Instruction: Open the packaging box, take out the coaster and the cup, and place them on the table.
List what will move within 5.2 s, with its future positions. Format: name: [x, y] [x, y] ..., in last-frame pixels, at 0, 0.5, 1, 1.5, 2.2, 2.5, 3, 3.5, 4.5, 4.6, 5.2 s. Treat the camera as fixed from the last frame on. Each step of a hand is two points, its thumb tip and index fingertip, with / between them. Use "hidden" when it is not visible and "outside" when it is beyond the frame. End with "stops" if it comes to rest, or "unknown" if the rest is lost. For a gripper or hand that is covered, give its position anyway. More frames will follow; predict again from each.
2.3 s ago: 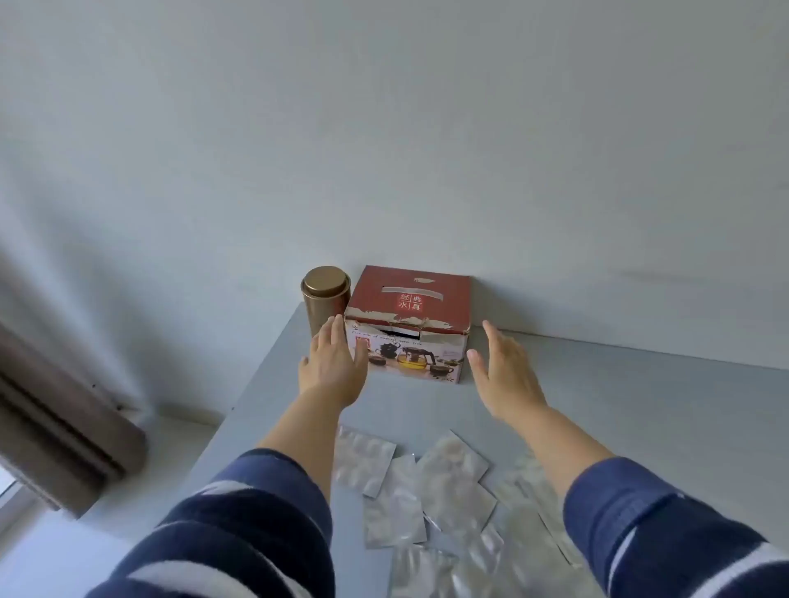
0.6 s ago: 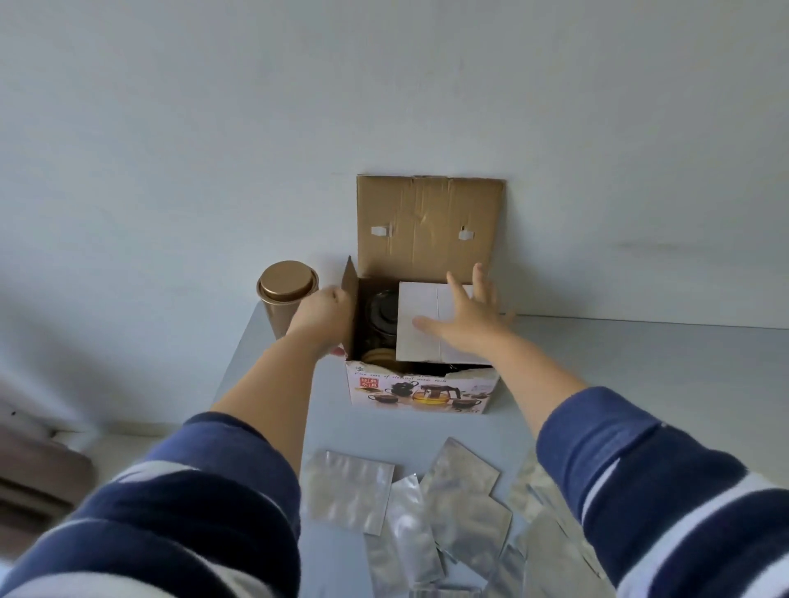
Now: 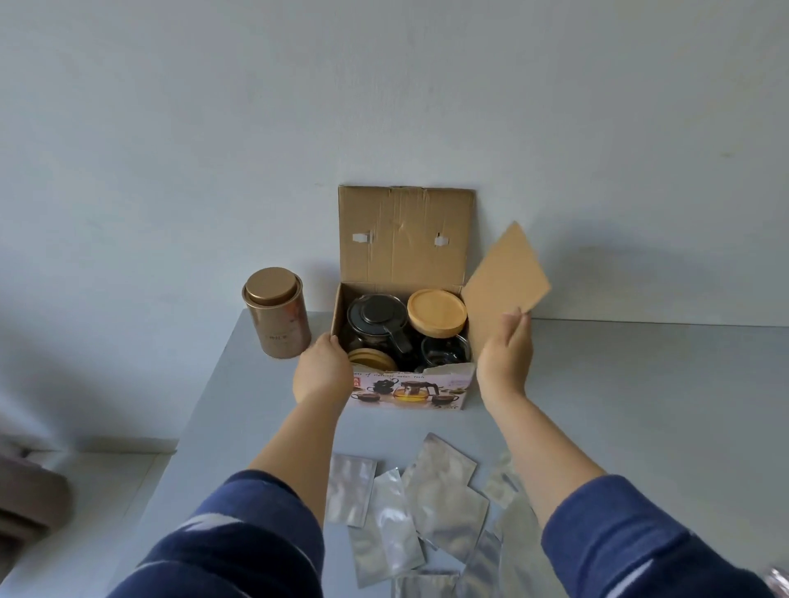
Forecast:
round wooden coaster: [436, 309] [436, 309] [430, 307] [434, 307] [433, 306] [433, 296] [491, 292] [675, 339] [662, 330] [671, 342] [702, 400]
round wooden coaster: [370, 361] [370, 361] hidden hidden hidden [395, 373] [406, 345] [602, 313] [599, 331] [612, 341] [612, 396]
round wooden coaster: [436, 321] [436, 321] [431, 315] [434, 315] [433, 314] [432, 303] [488, 299] [669, 345] [654, 334] stops
round wooden coaster: [372, 354] [372, 354] hidden hidden hidden hidden [402, 350] [595, 320] [593, 334] stops
left hand: [329, 334]/[336, 348] [336, 334]/[336, 323] [389, 361]/[356, 354] [382, 369]/[352, 367] [383, 365]/[358, 354] [407, 366]/[360, 356] [439, 331]/[378, 321] [634, 330]/[585, 308] [624, 349]/[588, 330] [637, 361]/[601, 341] [643, 415]/[602, 399]
right hand: [517, 310]/[509, 302] [492, 361]/[483, 352] [423, 331]/[432, 300] [427, 330]/[434, 304] [425, 328]/[432, 302] [424, 320]/[431, 287] [477, 315]/[492, 286] [668, 355]/[676, 339] [651, 345]/[658, 324] [662, 358]/[669, 336] [691, 419]/[694, 396]

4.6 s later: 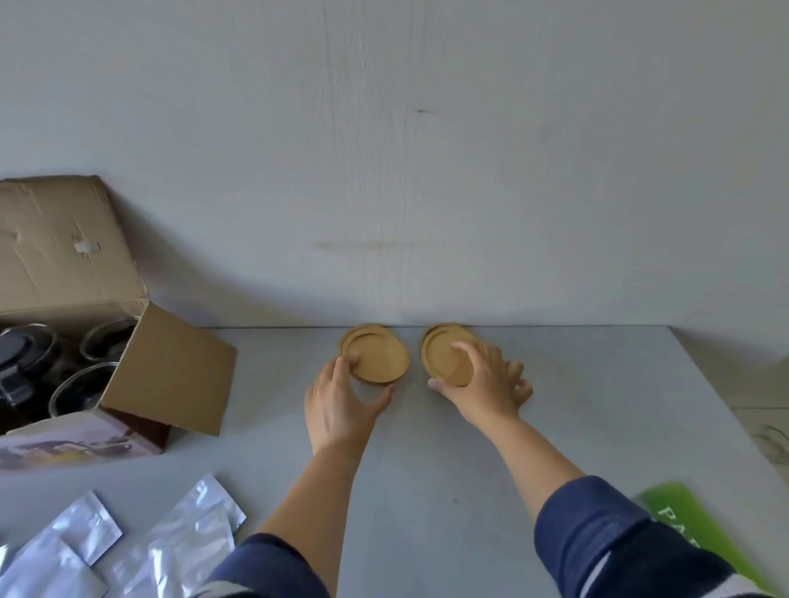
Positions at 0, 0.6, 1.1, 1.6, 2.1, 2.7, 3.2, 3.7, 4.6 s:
round wooden coaster: [449, 355] [467, 430] stops
round wooden coaster: [376, 356] [365, 424] [370, 429] stops
glass cup with black handle: [84, 391] [84, 391] [84, 391] [84, 391] [83, 379] [68, 361] [203, 304] [364, 334] [367, 329]
glass cup with black handle: [111, 340] [111, 340] [111, 340] [111, 340] [119, 332] [96, 287] [314, 278] [451, 335] [454, 328]
left hand: [390, 384]/[354, 359] [379, 455]/[342, 434] [110, 387]/[95, 361] [36, 384]/outside [92, 387]/[42, 344] [75, 370]/[52, 360] [216, 316]/[183, 284] [378, 344]/[348, 321] [215, 318]/[207, 290]
right hand: [429, 377]/[452, 347] [440, 459]/[465, 424] [256, 386]/[264, 350] [117, 347]/[96, 311] [141, 344]/[112, 306] [102, 322]/[86, 251] [294, 314]/[323, 243] [433, 360]/[460, 308] [333, 348]/[342, 305]

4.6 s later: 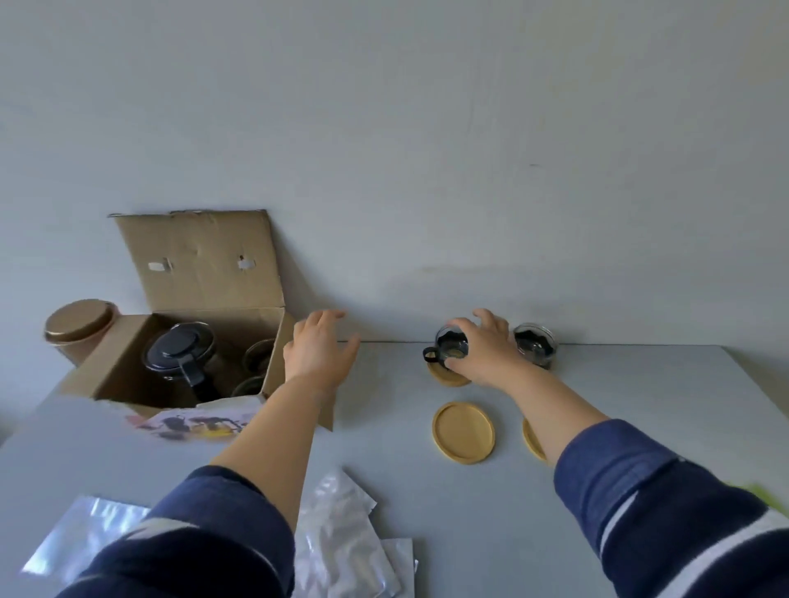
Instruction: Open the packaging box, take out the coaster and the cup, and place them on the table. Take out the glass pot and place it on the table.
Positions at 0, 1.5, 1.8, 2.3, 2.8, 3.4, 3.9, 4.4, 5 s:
glass cup with black handle: [260, 358] [243, 309] [299, 308] [390, 349] [526, 379] [561, 425] stops
glass cup with black handle: [249, 388] hidden hidden [240, 335] [424, 362] [473, 419] [468, 423] stops
left hand: [353, 331]/[340, 308] [241, 382]/[233, 376] [242, 384]/[243, 369] [251, 358]/[230, 315] [439, 390]/[405, 337] [483, 445]/[462, 385] [393, 399]/[362, 351] [176, 390]/[139, 342] [165, 404]/[104, 360]
right hand: [445, 358]/[447, 322] [264, 323]/[233, 272] [296, 337]/[305, 277] [370, 372]/[399, 321] [511, 409]/[529, 356] [556, 458]/[578, 395] [517, 424]/[492, 374] [253, 378]/[237, 351] [179, 381]/[201, 394]

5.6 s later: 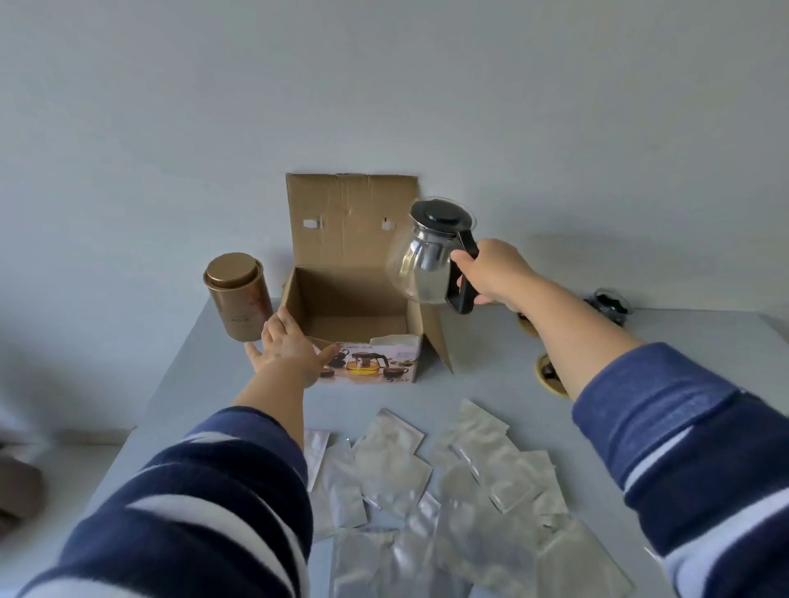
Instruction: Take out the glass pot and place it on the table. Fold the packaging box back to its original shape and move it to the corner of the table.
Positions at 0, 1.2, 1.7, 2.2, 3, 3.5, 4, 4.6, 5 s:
red cardboard packaging box: [354, 318] [354, 318] [356, 320] [353, 317] [359, 309] [355, 299] stops
glass pot with black lid: [433, 253] [495, 304] stops
left hand: [335, 341]/[276, 304] [309, 316]/[255, 303] [297, 324]/[297, 301] [299, 321]/[300, 299] [318, 320]/[300, 292] [319, 311]/[299, 284] [292, 292]/[279, 285] [313, 287]/[289, 266] [307, 287]/[282, 272]
right hand: [455, 250]/[457, 267] [458, 356]/[467, 368] [443, 357]/[443, 356] [453, 289]/[456, 275] [394, 217]/[424, 199] [412, 183]/[414, 185] [403, 310]/[400, 301] [403, 319]/[401, 300] [401, 318]/[395, 297]

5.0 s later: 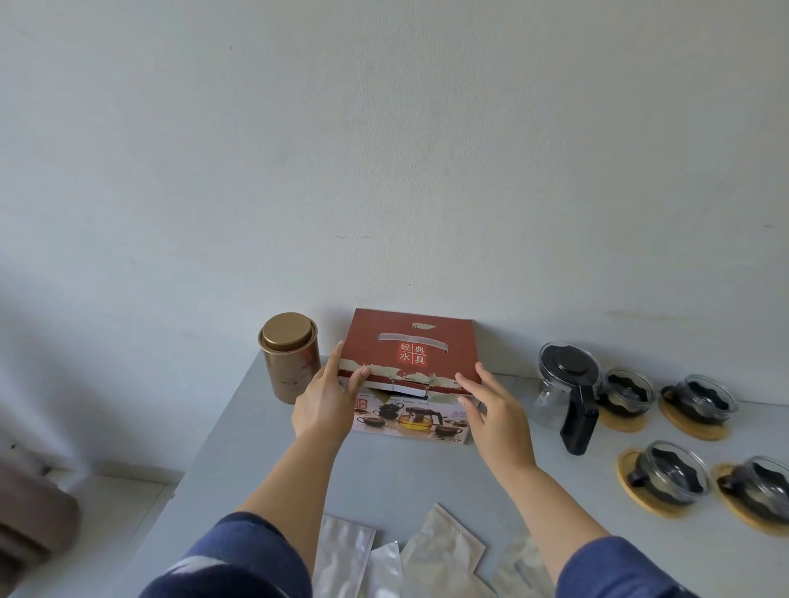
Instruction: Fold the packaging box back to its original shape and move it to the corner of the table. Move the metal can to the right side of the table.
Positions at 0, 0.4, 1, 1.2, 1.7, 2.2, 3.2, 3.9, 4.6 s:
gold metal can: [291, 356] [291, 356] [291, 356] [291, 356] [291, 356] [290, 356] outside outside outside
left hand: [365, 360]/[339, 338] [364, 373]/[336, 357] [361, 369]/[340, 348] [352, 373]/[336, 349] [315, 488]/[290, 449] [311, 492]/[285, 445] outside/[605, 501] outside/[606, 492] [635, 530]/[586, 478]
right hand: [464, 400]/[458, 375] [464, 398]/[454, 377] [464, 396]/[453, 373] [464, 394]/[453, 377] [323, 378]/[312, 350] [259, 360]/[309, 331] outside outside [779, 481]/[764, 440]

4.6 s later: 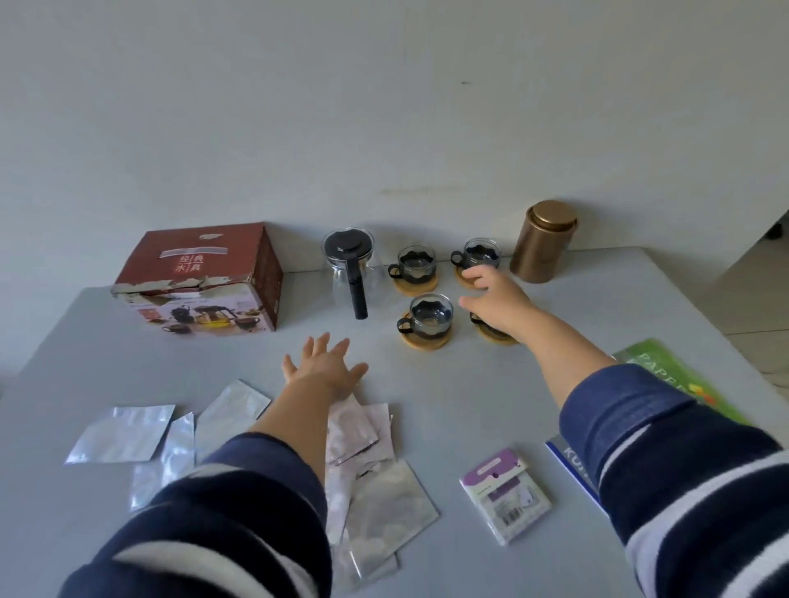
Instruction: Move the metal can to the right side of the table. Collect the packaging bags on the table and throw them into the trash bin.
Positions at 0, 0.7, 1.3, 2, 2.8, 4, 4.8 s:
bunch of silver foil bags: [277, 462] [308, 445] [316, 453] [291, 453] [304, 462] [306, 471] outside
left hand: [365, 360]/[344, 333] [195, 457]/[182, 425] outside/[194, 486] [136, 509]/[147, 462] [239, 517]/[199, 462] [201, 510]/[192, 502] outside
right hand: [459, 298]/[463, 271] [309, 460]/[345, 422] [316, 503]/[358, 456] [239, 435]/[255, 366] [231, 512]/[278, 463] [239, 524]/[269, 503] outside

